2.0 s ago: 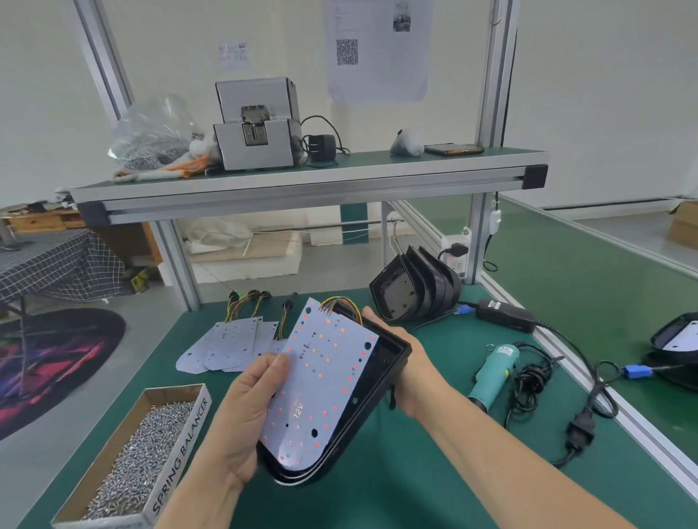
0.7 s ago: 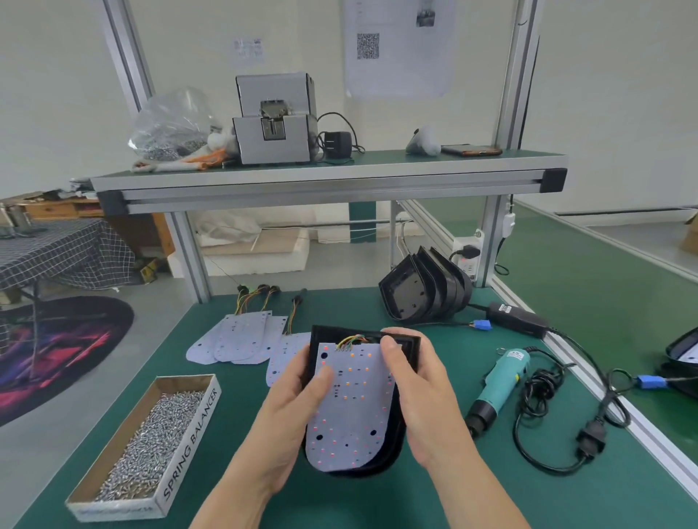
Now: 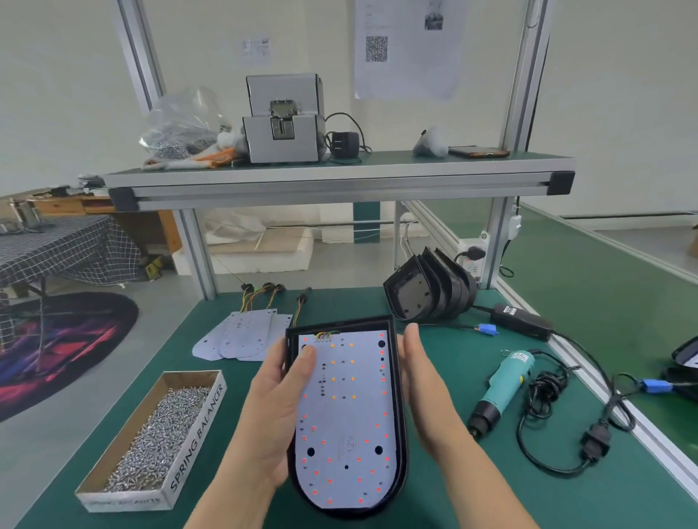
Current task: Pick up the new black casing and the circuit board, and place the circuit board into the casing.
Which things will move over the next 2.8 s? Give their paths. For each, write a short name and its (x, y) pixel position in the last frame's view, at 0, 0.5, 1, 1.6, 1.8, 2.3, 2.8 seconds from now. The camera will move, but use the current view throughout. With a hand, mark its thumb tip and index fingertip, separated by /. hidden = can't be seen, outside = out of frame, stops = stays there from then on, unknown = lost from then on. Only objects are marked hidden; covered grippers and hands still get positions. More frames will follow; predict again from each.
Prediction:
black plastic casing: (347, 414) (377, 393) (356, 413) (345, 413) (303, 414) (293, 450) (305, 430)
white LED circuit board: (346, 417) (373, 394) (356, 412) (350, 415) (307, 427) hidden hidden
left hand: (314, 348)/(322, 336) (349, 430)/(351, 348) (335, 354)/(336, 333) (325, 374)/(329, 355) (272, 387)/(282, 369) (321, 402)/(353, 334) (306, 380)/(298, 392)
right hand: (399, 318)/(352, 339) (394, 342)/(393, 338) (374, 356)/(371, 345) (360, 393)/(337, 380) (365, 383)/(372, 387) (319, 369)/(329, 397) (328, 356)/(336, 377)

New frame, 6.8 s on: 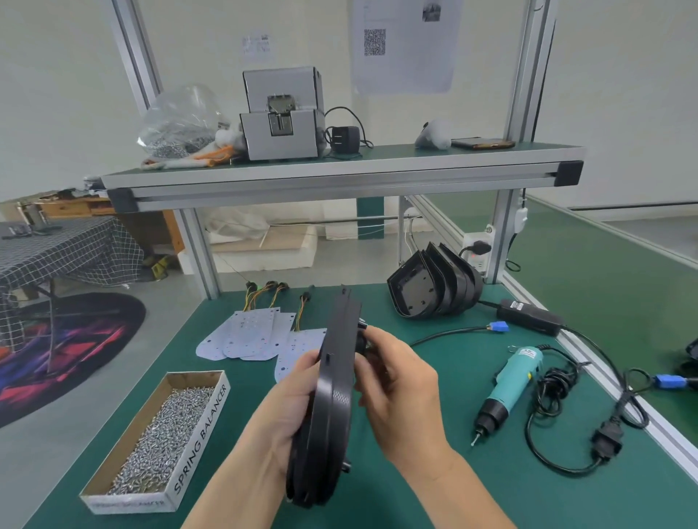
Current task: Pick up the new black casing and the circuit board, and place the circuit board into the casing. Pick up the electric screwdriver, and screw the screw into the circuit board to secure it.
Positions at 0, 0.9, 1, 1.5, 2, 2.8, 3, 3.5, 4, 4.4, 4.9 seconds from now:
black plastic casing: (327, 401) (352, 416) (354, 420) (363, 416) (363, 415) (355, 417) (357, 419) stops
teal electric screwdriver: (508, 388) (508, 388) (508, 388) (508, 388) (508, 388) (508, 388) (508, 388) (501, 386) (485, 362) (479, 314) (474, 310)
small silver screws: hidden hidden hidden hidden hidden hidden (356, 391) (351, 404) (369, 390) (383, 379) (383, 376)
left hand: (335, 355)/(349, 368) (340, 360)/(326, 337) (340, 365)/(328, 345) (193, 385)/(206, 386) (171, 425)/(182, 428) (308, 366)/(312, 364) (360, 378)/(363, 377) (366, 377)/(371, 378) (378, 383)/(381, 379) (379, 390)/(382, 382) (379, 390)/(379, 381)
right hand: (356, 354)/(353, 328) (358, 366)/(352, 362) (357, 372)/(351, 369) (373, 381)/(372, 368) (381, 388)/(377, 370) (371, 385)/(372, 373) (361, 382)/(355, 372) (484, 383)/(526, 352) (492, 318)/(464, 320) (454, 290)/(466, 297) (449, 288)/(460, 297)

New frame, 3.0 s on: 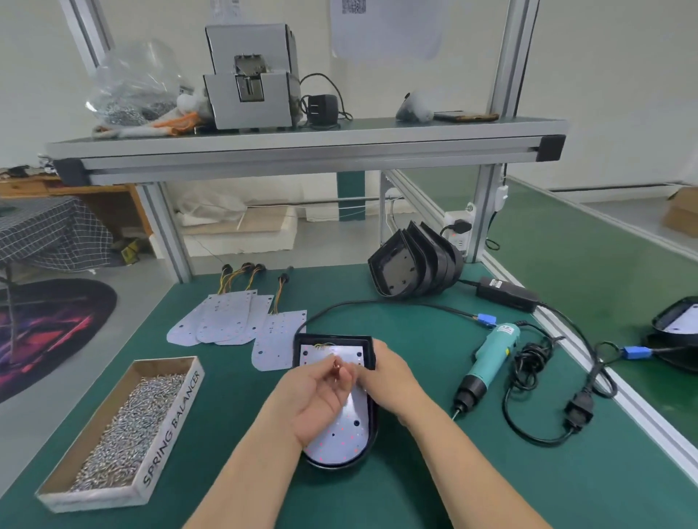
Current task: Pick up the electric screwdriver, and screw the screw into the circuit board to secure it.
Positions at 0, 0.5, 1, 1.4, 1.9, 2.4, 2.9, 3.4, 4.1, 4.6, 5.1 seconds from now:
teal electric screwdriver: (487, 364) (481, 362) (467, 339) (462, 291) (457, 286) (460, 287) (461, 281) (473, 272) (415, 279) (401, 283) (387, 278)
small silver screws: (336, 372) (332, 385) (350, 371) (364, 359) (364, 356) (365, 356) (366, 344) (369, 337) hidden hidden hidden
left hand: (340, 359)/(344, 358) (347, 358)/(352, 359) (358, 363)/(362, 360) (360, 371)/(363, 363) (360, 370)/(360, 362) (362, 368)/(359, 359) (363, 351)/(360, 344) (350, 342)/(356, 343) (363, 368)/(352, 362) (362, 368)/(356, 363) (361, 366)/(363, 355)
right hand: (341, 363)/(335, 353) (465, 360)/(505, 329) (474, 294)/(446, 297) (436, 267)/(448, 274) (431, 265)/(442, 274) (434, 267)/(443, 276) (437, 262)/(445, 275) (448, 255)/(456, 268) (390, 273)/(398, 284) (378, 280)/(385, 292) (365, 280)/(380, 298)

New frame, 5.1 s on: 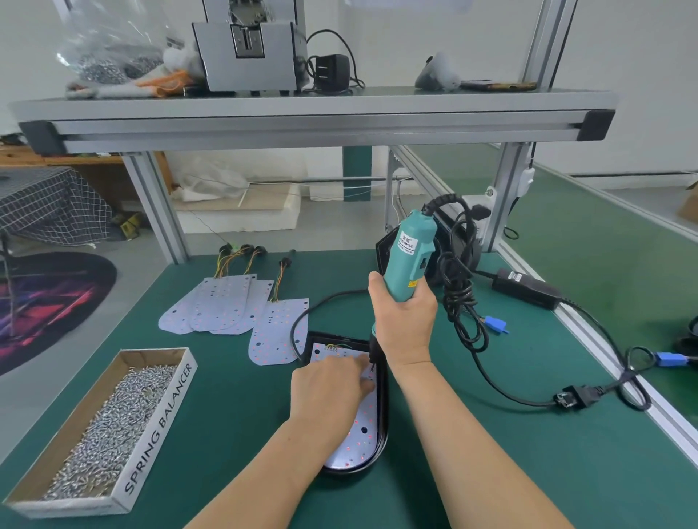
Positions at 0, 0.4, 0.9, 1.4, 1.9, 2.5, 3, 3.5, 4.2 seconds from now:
teal electric screwdriver: (404, 275) (452, 280) (514, 322) (523, 337) (533, 346) (529, 348) (520, 328) (419, 342) (397, 335)
small silver screws: hidden hidden (360, 389) (356, 402) (361, 410) (367, 415) (371, 412) (345, 445) (339, 442)
left hand: (367, 366)/(369, 352) (362, 374)/(359, 370) (339, 399)/(354, 390) (353, 411)/(366, 397) (357, 417)/(363, 412) (365, 423)/(368, 413) (292, 359)/(287, 385) (328, 405)/(312, 407) (326, 402)/(309, 409)
right hand: (375, 273)/(392, 294) (414, 263)/(420, 270) (489, 285)/(492, 307) (494, 298)/(493, 320) (503, 304)/(499, 330) (493, 308)/(494, 336) (479, 295)/(480, 318) (385, 321)/(388, 334) (361, 323)/(371, 346)

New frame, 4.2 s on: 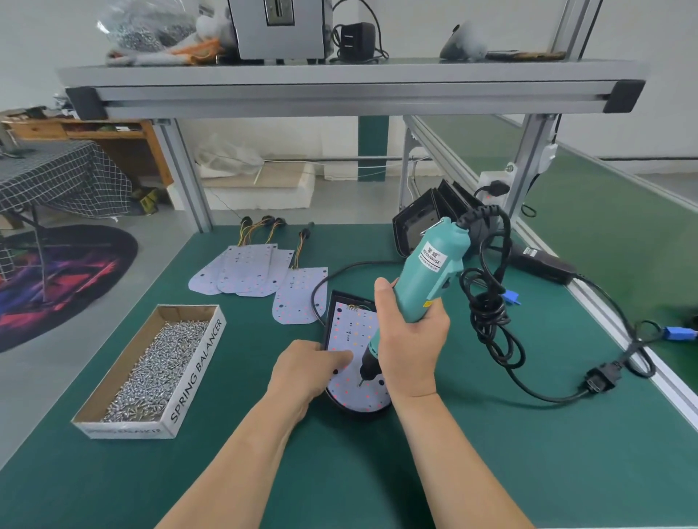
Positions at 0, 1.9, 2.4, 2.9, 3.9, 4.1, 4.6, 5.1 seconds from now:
teal electric screwdriver: (416, 292) (545, 281) (531, 281) (520, 282) (517, 265) (516, 249) (395, 222) (384, 225)
small silver screws: (360, 384) (366, 349) (378, 346) (375, 331) (375, 324) (377, 315) hidden hidden
left hand: (346, 356)/(330, 363) (363, 344)/(365, 351) (375, 340)/(368, 351) (367, 325)/(365, 330) (359, 323)/(375, 316) (310, 306)/(320, 323) (350, 338)/(343, 337) (348, 337)/(341, 337)
right hand: (382, 280)/(391, 303) (504, 242)/(497, 271) unknown

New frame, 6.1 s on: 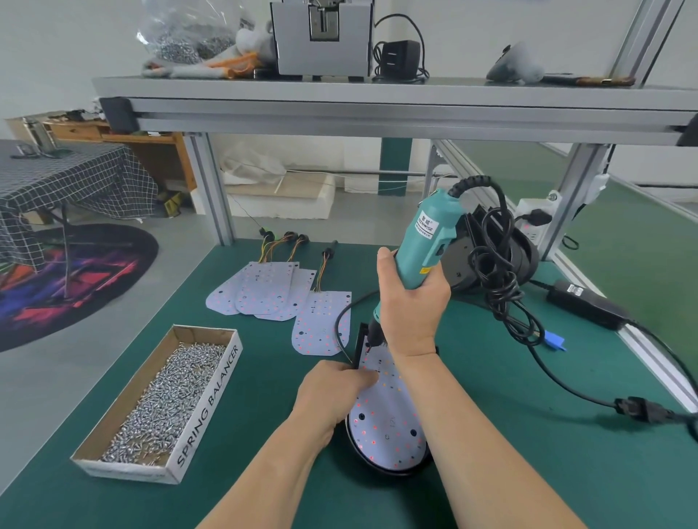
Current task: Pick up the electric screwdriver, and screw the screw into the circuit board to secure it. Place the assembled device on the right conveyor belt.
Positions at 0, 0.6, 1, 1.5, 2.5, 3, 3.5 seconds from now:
black plastic casing: (389, 400) (386, 400) (391, 410) (404, 409) (402, 387) (494, 351) hidden
white LED circuit board: (387, 404) (384, 403) (388, 411) (398, 410) (399, 387) (484, 351) hidden
teal electric screwdriver: (416, 260) (411, 267) (461, 301) (610, 363) (607, 389) stops
left hand: (375, 377)/(367, 374) (373, 379)/(365, 385) (382, 386)/(372, 386) (383, 387)/(372, 394) (375, 365)/(367, 383) (364, 389)/(352, 388) unknown
right hand: (384, 249)/(397, 270) (380, 257)/(394, 281) (429, 279)/(431, 288) (588, 335)/(635, 351) (420, 351)/(428, 379) (507, 337)/(506, 340) unknown

